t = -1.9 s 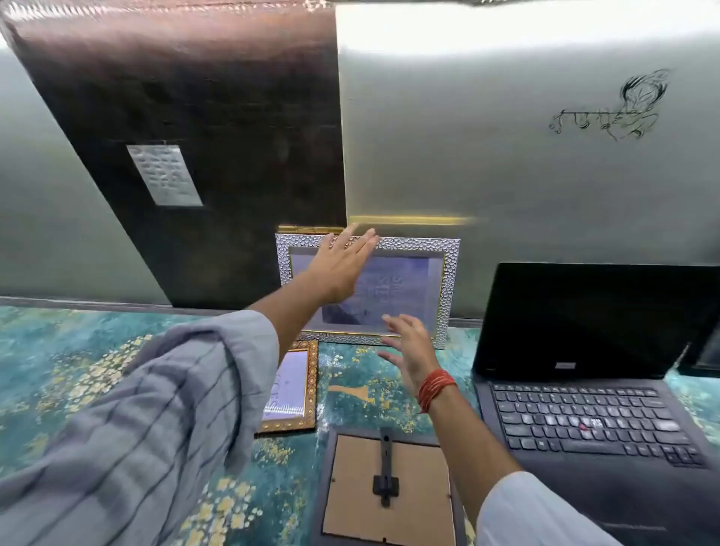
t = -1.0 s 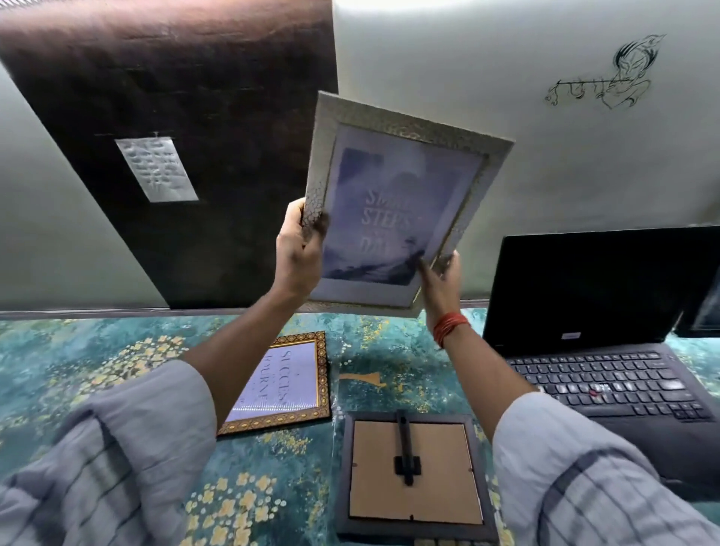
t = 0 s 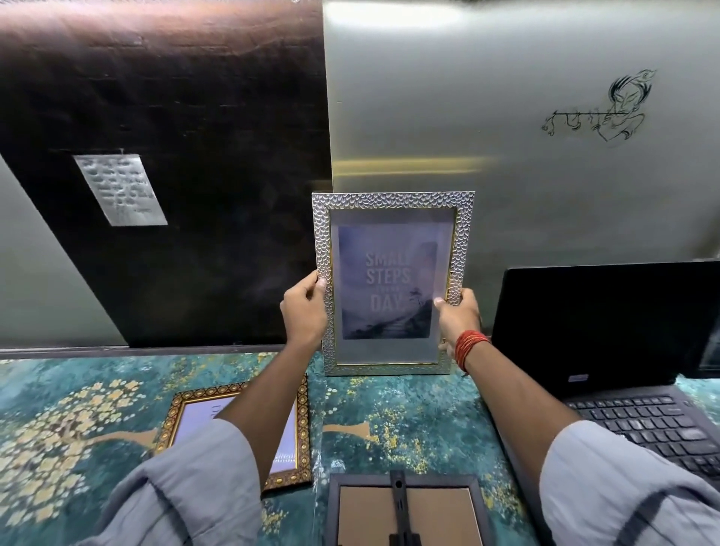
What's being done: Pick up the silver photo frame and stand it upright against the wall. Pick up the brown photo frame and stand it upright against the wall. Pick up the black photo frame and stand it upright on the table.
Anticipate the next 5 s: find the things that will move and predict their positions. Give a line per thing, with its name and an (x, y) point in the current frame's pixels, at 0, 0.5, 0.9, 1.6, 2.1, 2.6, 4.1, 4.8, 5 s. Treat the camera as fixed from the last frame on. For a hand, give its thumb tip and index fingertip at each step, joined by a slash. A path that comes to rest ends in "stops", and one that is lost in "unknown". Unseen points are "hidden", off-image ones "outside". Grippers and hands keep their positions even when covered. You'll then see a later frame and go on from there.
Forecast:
brown and gold 'Success' photo frame: (231, 433) (231, 433) (231, 433) (175, 443) (121, 375) (188, 339) (255, 325) stops
black 'Great Things' photo frame: (407, 524) (407, 524) (407, 524) (407, 524) (407, 524) (407, 524) (407, 524) outside outside
left hand: (321, 279)/(315, 269) (321, 283)/(323, 278) (249, 348)/(235, 344) (163, 451)/(168, 457) (162, 376)/(165, 350) (179, 344)/(184, 331) (228, 376)/(210, 360) outside/(363, 482) outside/(374, 501)
right hand: (439, 297)/(447, 295) (439, 299)/(451, 304) (397, 332)/(450, 328) (288, 415)/(303, 406) (226, 320)/(212, 294) (274, 348)/(289, 335) (279, 429)/(290, 417) (396, 517)/(407, 523) (400, 498)/(421, 508)

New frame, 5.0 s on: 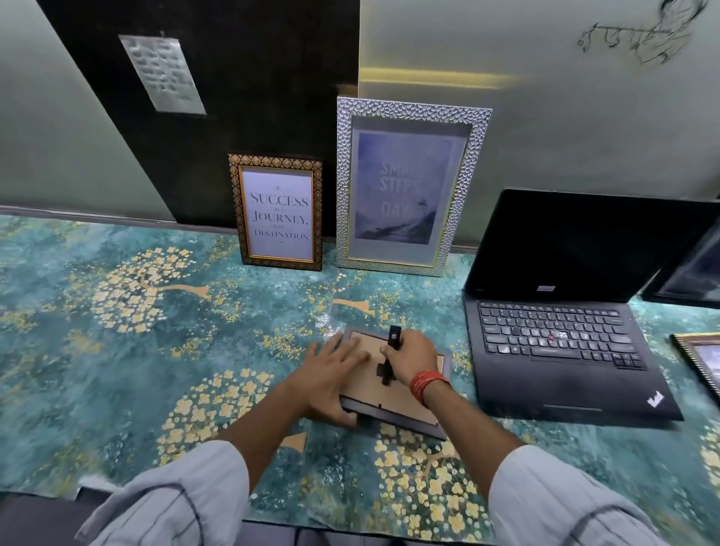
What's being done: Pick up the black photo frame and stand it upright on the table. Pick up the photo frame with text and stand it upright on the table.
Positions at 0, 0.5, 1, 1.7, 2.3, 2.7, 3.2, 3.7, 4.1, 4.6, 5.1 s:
black 'Great Things' photo frame: (390, 381) (391, 332) (382, 322) (385, 333) (374, 332) stops
'Stay Focused' photo frame: (704, 362) (704, 362) (704, 362) (704, 362) (704, 362) (704, 362) (704, 362) (704, 362) outside outside outside
left hand: (358, 420)/(365, 348) (343, 317)/(349, 304) (340, 308)/(343, 298) (335, 294)/(362, 311) (345, 266)/(326, 248) outside/(661, 198) outside outside outside outside outside
right hand: (383, 348)/(396, 354) (382, 313)/(383, 321) (436, 276)/(422, 297) (440, 281)/(433, 302) (466, 286)/(480, 286) outside outside outside outside outside outside

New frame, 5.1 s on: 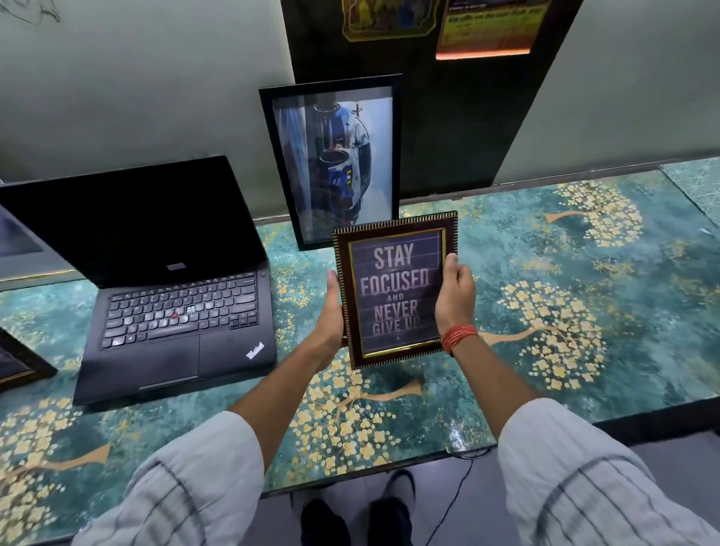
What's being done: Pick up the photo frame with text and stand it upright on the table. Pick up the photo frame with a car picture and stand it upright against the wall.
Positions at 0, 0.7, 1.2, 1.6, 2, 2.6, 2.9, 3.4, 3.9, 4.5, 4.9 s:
'Stay Focused' photo frame: (396, 290) (417, 300) stops
black frame with car picture: (338, 164) (338, 164) (338, 164) (338, 164) (338, 164) (339, 171) (343, 175) (339, 162) (337, 183) (351, 188) (351, 186)
left hand: (330, 270)/(379, 291) (348, 260)/(400, 291) (356, 270)/(399, 288) (354, 271)/(398, 298) (323, 239)/(332, 245) (299, 162)/(277, 147) (304, 188)/(271, 163) (329, 222)/(320, 204) (343, 240)/(347, 236) (349, 254)/(341, 240) (350, 252)/(340, 236)
right hand: (453, 256)/(443, 279) (479, 276)/(476, 275) (482, 288)/(478, 284) (479, 290)/(476, 290) (448, 241)/(481, 229) (386, 143)/(404, 131) (390, 147)/(399, 139) (352, 116)/(339, 71) (350, 142)/(334, 122) (346, 145)/(330, 130) (342, 140)/(330, 122)

